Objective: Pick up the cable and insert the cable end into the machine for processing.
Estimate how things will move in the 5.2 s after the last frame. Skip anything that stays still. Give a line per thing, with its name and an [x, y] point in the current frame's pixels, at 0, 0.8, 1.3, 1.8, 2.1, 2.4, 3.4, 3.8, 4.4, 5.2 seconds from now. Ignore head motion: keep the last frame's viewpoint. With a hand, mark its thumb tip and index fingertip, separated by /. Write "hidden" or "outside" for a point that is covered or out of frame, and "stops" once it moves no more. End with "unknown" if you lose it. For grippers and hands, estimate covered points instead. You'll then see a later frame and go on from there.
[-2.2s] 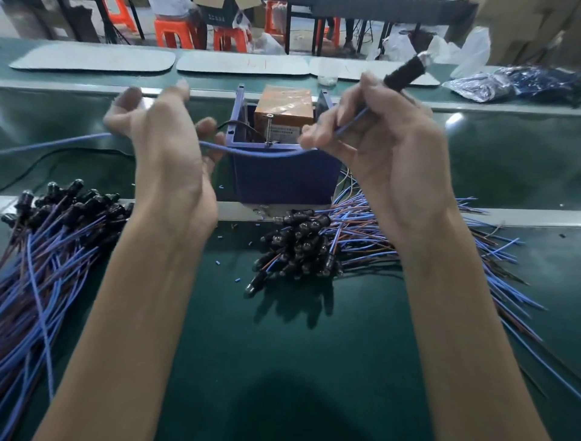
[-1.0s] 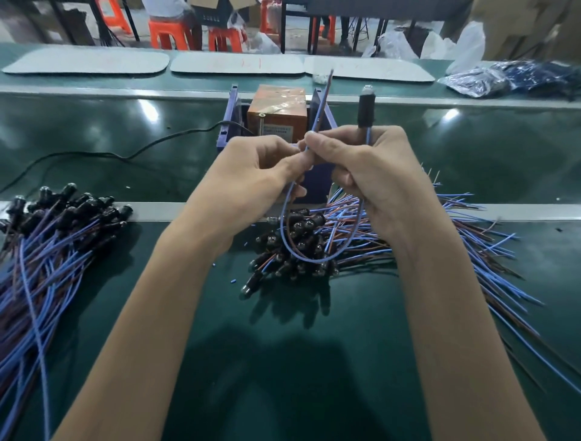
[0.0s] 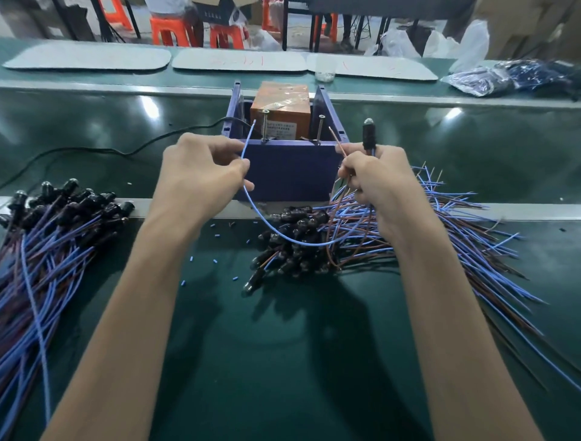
blue and brown cable with black bulb socket: [369, 135] [369, 138] [370, 138] [371, 138] [375, 136] [374, 135] [372, 131] [381, 134] [393, 135] [354, 129]
left hand: [242, 160]/[256, 150] [249, 168]/[265, 161] [252, 170]/[266, 157] [255, 169]/[267, 156] [255, 167]/[268, 160] [253, 168]/[265, 160] [259, 168]/[273, 163] [250, 165]/[259, 155] [232, 158]/[242, 151] [281, 110]/[312, 140]
right hand: [347, 161]/[331, 158] [343, 157]/[329, 142] [343, 158]/[329, 143] [344, 160]/[327, 146] [345, 158]/[328, 145] [345, 158]/[328, 145] [339, 154]/[324, 139] [348, 154]/[339, 145] [360, 154]/[350, 142] [304, 167]/[305, 173]

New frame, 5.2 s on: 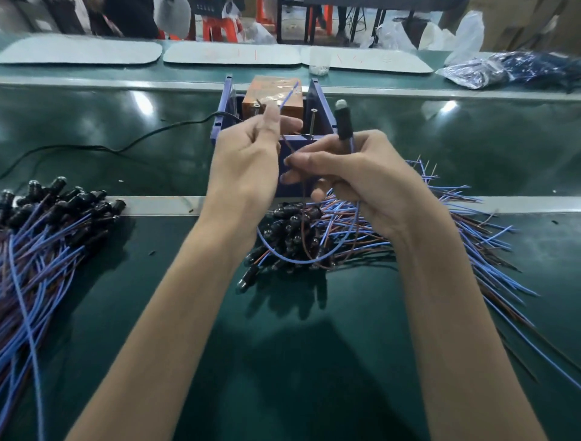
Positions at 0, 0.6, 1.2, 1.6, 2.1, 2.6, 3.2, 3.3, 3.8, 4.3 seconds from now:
blue and brown cable with black bulb socket: [344, 122] [376, 112] [379, 116] [381, 114] [404, 112] [323, 131] [397, 118] [396, 124] [376, 134] [381, 133]
left hand: [269, 103]/[302, 133] [312, 137]/[318, 150] [308, 149]/[303, 163] [301, 145]/[300, 157] [289, 134]/[291, 169] [273, 100]/[293, 119] [206, 112]/[202, 80] [210, 128]/[221, 106] [226, 150]/[246, 139] [226, 152]/[246, 138]
right hand: [294, 161]/[295, 167] [308, 125]/[317, 135] [315, 137]/[324, 128] [316, 132]/[324, 132] [344, 129]/[338, 127] [272, 168]/[274, 172] [352, 130]/[344, 122] [355, 134]/[345, 123] [348, 155]/[329, 141] [346, 149]/[328, 145]

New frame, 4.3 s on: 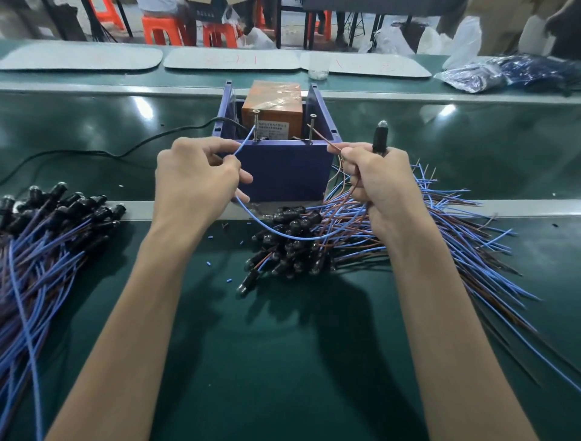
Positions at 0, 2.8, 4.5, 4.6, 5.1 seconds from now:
blue and brown cable with black bulb socket: [380, 138] [359, 141] hidden hidden hidden
blue and brown cable with black bulb socket: hidden [130, 227] [424, 71] [415, 78] [410, 96]
left hand: [226, 158]/[246, 144] [139, 243]/[137, 226] [126, 101]/[158, 106] [201, 84]/[228, 109] [311, 159]/[307, 201]
right hand: [346, 154]/[327, 151] [384, 128]/[376, 117] [372, 76]/[334, 99] [362, 86]/[329, 102] [342, 113]/[339, 122]

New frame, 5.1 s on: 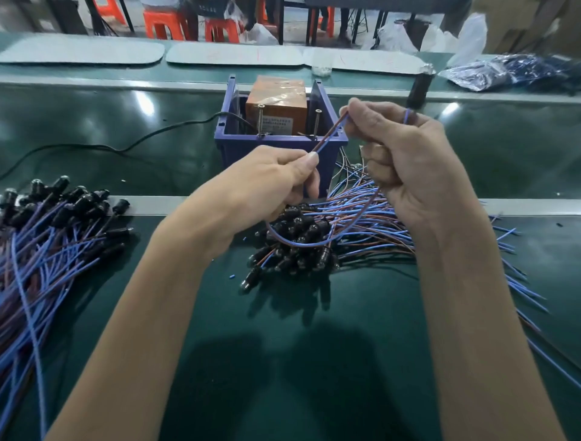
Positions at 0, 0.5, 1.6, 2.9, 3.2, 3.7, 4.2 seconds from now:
blue and brown cable with black bulb socket: [418, 91] [406, 103] [379, 104] [390, 133] [391, 133] stops
left hand: [317, 154]/[313, 196] [311, 163]/[298, 206] [243, 93]/[270, 103] [223, 136]/[238, 132] [224, 135]/[240, 134] [221, 137]/[242, 137] [222, 135]/[242, 131]
right hand: [348, 107]/[346, 117] [343, 119]/[348, 121] [324, 121]/[330, 119] [357, 153]/[339, 143] [358, 154]/[339, 144] [360, 152]/[340, 147] [358, 156]/[371, 155]

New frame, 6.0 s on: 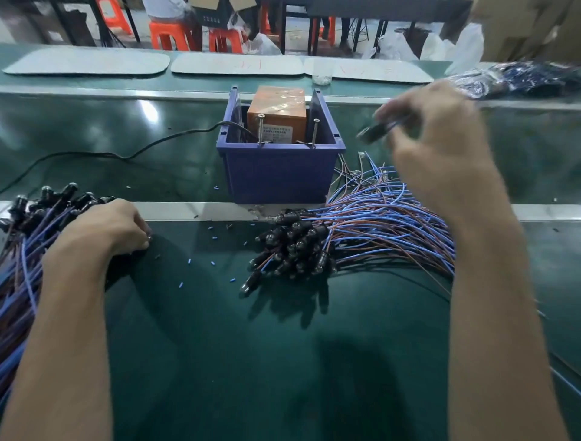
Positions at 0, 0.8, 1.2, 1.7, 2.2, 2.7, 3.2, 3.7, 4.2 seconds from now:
blue and brown cable with black bulb socket: [143, 240] [251, 150] [362, 118] [399, 100] [386, 111] [370, 125] [370, 123] [390, 129] [396, 141]
left hand: [141, 245]/[150, 240] [265, 162]/[267, 138] [274, 87]/[285, 157] [171, 119]/[157, 118] [160, 116]/[158, 114] [303, 159]/[332, 133] [307, 150]/[315, 157] [241, 149]/[250, 120] [217, 160]/[228, 133]
right hand: [388, 117]/[372, 107] [255, 201]/[247, 174] [312, 118]/[298, 129] [346, 109]/[349, 133] [337, 117]/[327, 141] [323, 125]/[306, 148] [311, 143]/[309, 145] [348, 141]/[332, 147] [360, 148]/[357, 144]

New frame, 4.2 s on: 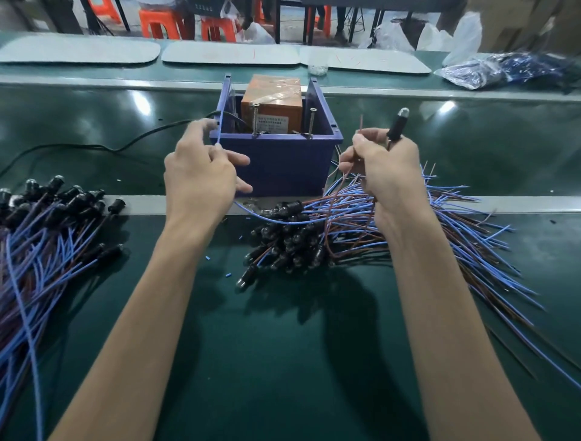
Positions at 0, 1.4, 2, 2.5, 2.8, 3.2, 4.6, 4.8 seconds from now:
blue and brown cable with black bulb socket: [398, 126] [368, 132] [372, 131] [374, 130] [375, 130] [374, 131] [388, 109] [300, 198]
blue and brown cable with black bulb socket: [111, 252] [111, 252] [111, 252] [111, 252] [111, 252] [111, 252] [124, 256] [142, 245]
left hand: [210, 149]/[221, 122] [226, 152]/[243, 134] [215, 151]/[240, 138] [215, 152]/[239, 141] [214, 152]/[240, 141] [215, 150]/[242, 141] [111, 279]/[122, 250] [134, 259]/[145, 241]
right hand: [358, 137]/[355, 133] [334, 158]/[319, 138] [336, 160]/[319, 142] [338, 160]/[318, 143] [338, 160]/[319, 142] [339, 159]/[320, 143] [405, 87]/[386, 78] [333, 191]/[315, 196]

